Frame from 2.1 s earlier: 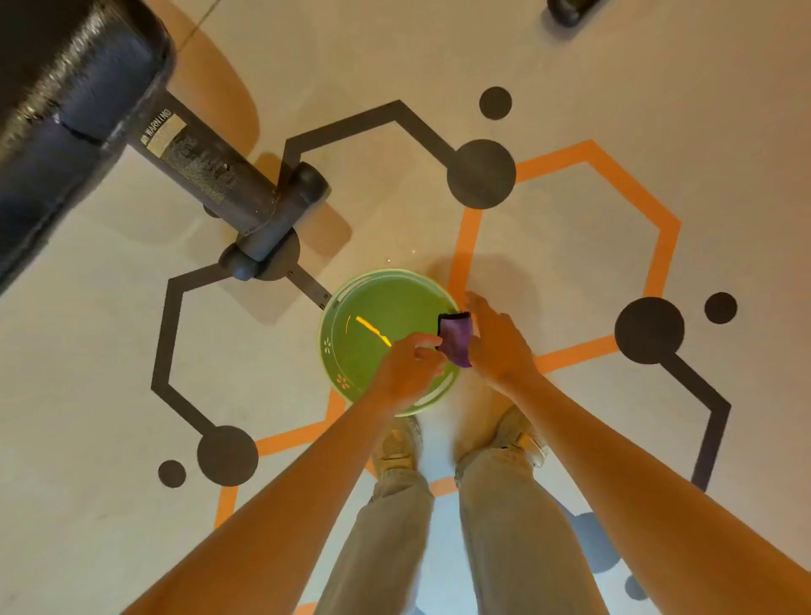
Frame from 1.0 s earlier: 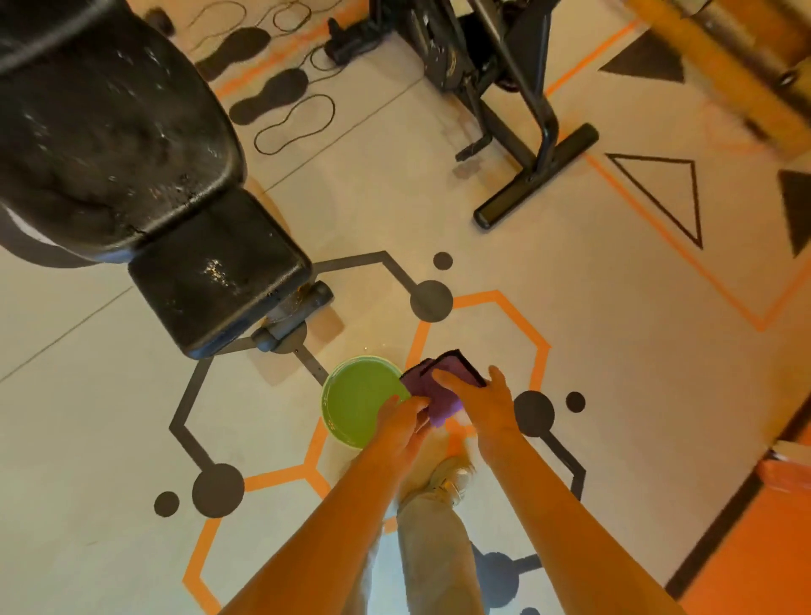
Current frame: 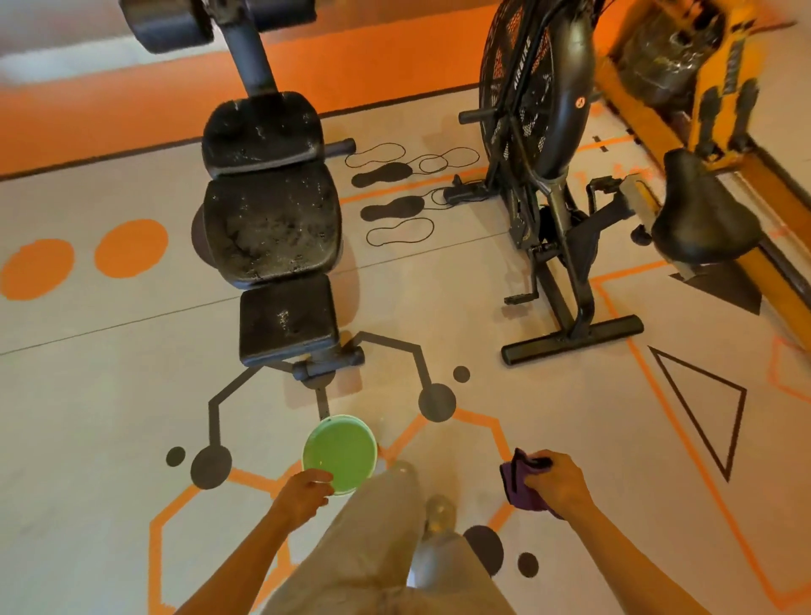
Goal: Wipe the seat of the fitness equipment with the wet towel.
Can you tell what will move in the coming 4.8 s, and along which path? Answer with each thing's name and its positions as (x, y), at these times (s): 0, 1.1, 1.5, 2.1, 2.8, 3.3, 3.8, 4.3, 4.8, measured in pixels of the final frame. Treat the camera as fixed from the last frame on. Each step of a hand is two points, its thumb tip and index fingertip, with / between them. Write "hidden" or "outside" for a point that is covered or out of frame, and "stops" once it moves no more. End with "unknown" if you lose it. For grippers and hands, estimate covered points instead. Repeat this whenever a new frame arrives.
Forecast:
purple towel with black trim: (523, 481) (506, 195) (470, 136) (368, 82) (304, 67) (286, 91) (290, 97) (285, 97) (287, 105)
left hand: (315, 501)/(326, 492) (368, 275)/(374, 263) (370, 220)/(382, 211) (312, 134)/(318, 132) (287, 102)/(283, 101) (280, 123)/(266, 115) stops
right hand: (531, 484)/(525, 471) (493, 185)/(504, 194) (459, 136)/(467, 133) (363, 78)/(367, 75) (300, 71)/(296, 67) (280, 101)/(281, 93) (283, 98)/(282, 93) (280, 96)/(276, 89) (287, 112)/(280, 105)

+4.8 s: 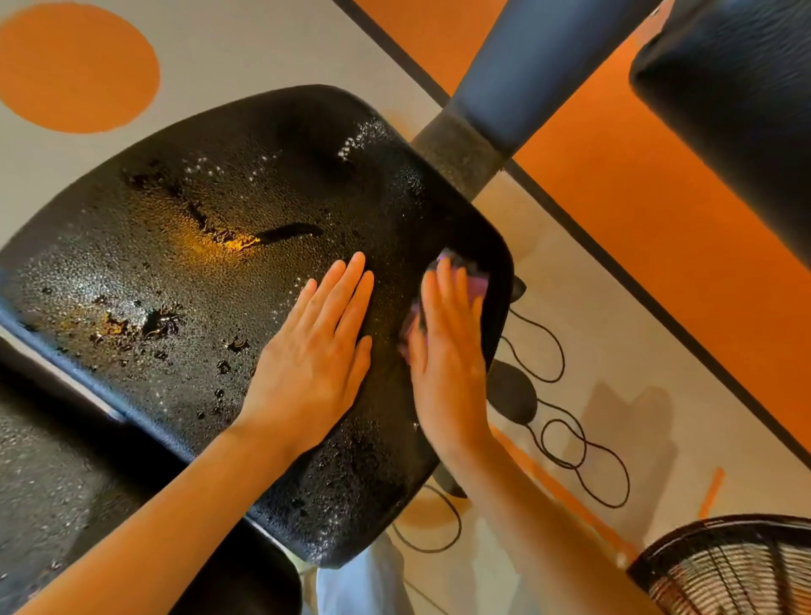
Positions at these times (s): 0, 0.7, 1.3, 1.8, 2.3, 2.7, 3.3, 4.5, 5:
purple towel with black trim: (444, 302) (429, 259) (436, 196) (407, 204) (352, 240) (350, 222) (376, 165) (332, 173) (315, 186)
left hand: (369, 335)/(366, 273) (366, 335)/(362, 275) (219, 277)/(175, 208) (218, 285)/(176, 217) stops
right hand: (420, 321)/(433, 274) (399, 262)/(420, 223) (435, 174)/(446, 155) (381, 190)/(396, 167) (335, 250)/(343, 200) (337, 229)/(336, 181) (350, 157)/(359, 127) (312, 182)/(296, 142) (295, 199)/(275, 157)

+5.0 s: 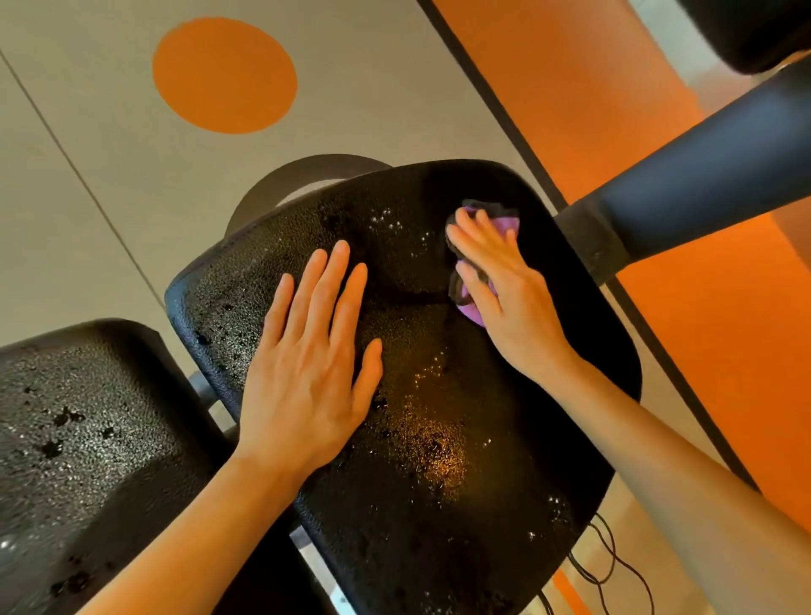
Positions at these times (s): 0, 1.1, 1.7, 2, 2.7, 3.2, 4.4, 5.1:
purple towel with black trim: (484, 259) (427, 249) (393, 216) (438, 308) (371, 329) (346, 340) (256, 320) (288, 420)
left hand: (375, 335)/(353, 260) (377, 337)/(353, 263) (374, 334)/(349, 263) (374, 336)/(351, 262) (221, 430)/(192, 336) (219, 428)/(187, 338) (175, 448)/(116, 361) (170, 447)/(106, 358)
right hand: (461, 265)/(451, 221) (413, 264)/(397, 219) (370, 223)/(355, 182) (420, 322)/(402, 272) (339, 342)/(332, 287) (313, 363)/(306, 304) (216, 338)/(203, 282) (278, 467)/(245, 401)

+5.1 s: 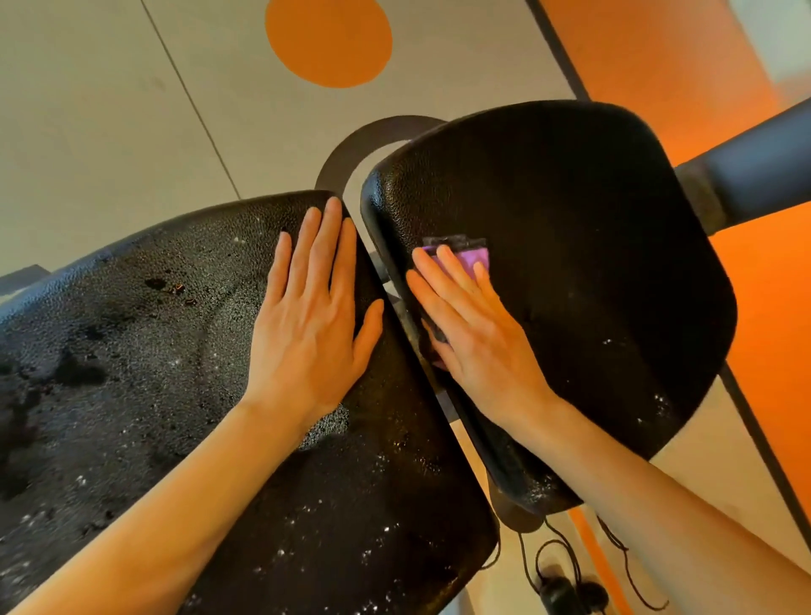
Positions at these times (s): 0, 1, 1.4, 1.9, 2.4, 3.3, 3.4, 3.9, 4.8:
purple towel with black trim: (454, 294) (464, 273) (495, 330) (516, 375) (560, 443) (581, 397) (563, 315) (580, 340) (618, 435)
left hand: (377, 292)/(341, 213) (430, 367)/(416, 289) (436, 458)/(417, 381) (436, 460)/(414, 380) (441, 460)/(422, 380) (480, 450)/(469, 372) (479, 451)/(467, 373) (483, 453)/(470, 372) (503, 461)/(476, 372)
right hand: (440, 333)/(421, 274) (442, 312)/(442, 246) (466, 337)/(470, 292) (492, 392)/(490, 339) (527, 456)/(528, 404) (557, 405)/(557, 361) (536, 319)/(542, 275) (557, 351)/(565, 304) (584, 453)/(590, 401)

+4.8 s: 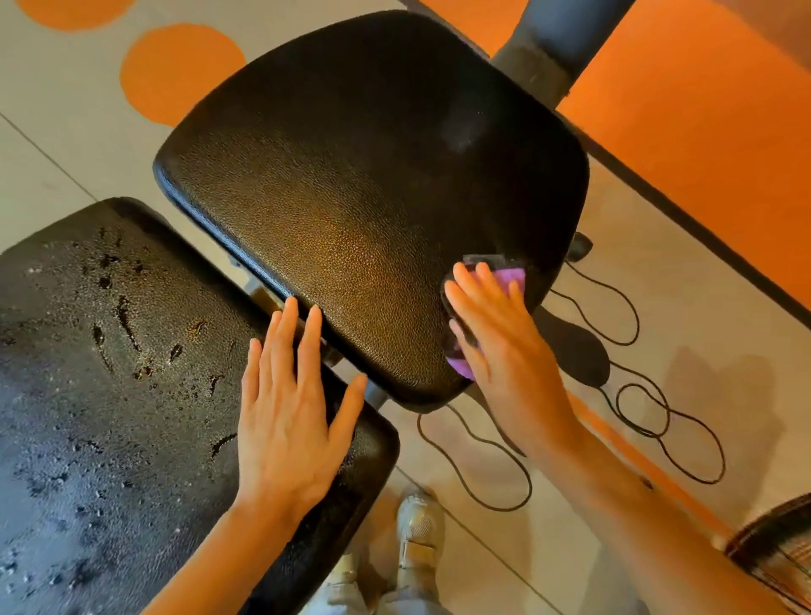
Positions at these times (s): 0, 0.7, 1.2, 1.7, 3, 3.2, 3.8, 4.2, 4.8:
purple towel with black trim: (484, 312) (461, 332) (479, 317) (505, 287) (591, 288) (553, 293) (570, 208) (581, 215) (492, 388)
left hand: (360, 374)/(311, 306) (395, 388)/(338, 307) (399, 392)/(356, 315) (397, 390)/(353, 316) (554, 296)/(584, 253) (547, 288)/(575, 245) (549, 292)/(574, 246) (539, 288)/(560, 244) (443, 342)/(471, 298)
right hand: (456, 341)/(453, 292) (430, 362)/(437, 300) (451, 330)/(457, 283) (484, 285)/(492, 253) (626, 264)/(607, 250) (553, 279)/(576, 251) (579, 200)/(562, 190) (585, 214)/(571, 218) (484, 372)/(517, 338)

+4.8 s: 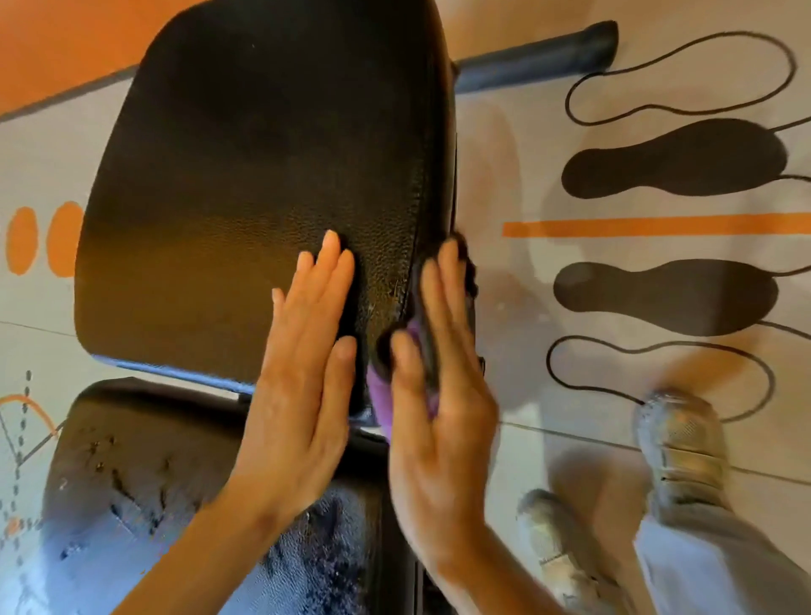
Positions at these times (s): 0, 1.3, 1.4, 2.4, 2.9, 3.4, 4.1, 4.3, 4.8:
purple towel with black trim: (416, 349) (420, 247) (428, 234) (305, 503) (320, 506) (321, 522) (297, 586) (218, 483) (260, 567)
left hand: (343, 328)/(343, 250) (343, 330)/(340, 256) (335, 341)/(329, 267) outside/(145, 558) outside/(159, 576) outside/(155, 578) stops
right hand: (385, 337)/(406, 257) (400, 249)/(408, 193) (413, 236)/(421, 179) (293, 527)/(264, 467) (314, 559)/(292, 506) (322, 573)/(299, 517) outside/(265, 565) (214, 515)/(193, 475) (264, 603)/(236, 548)

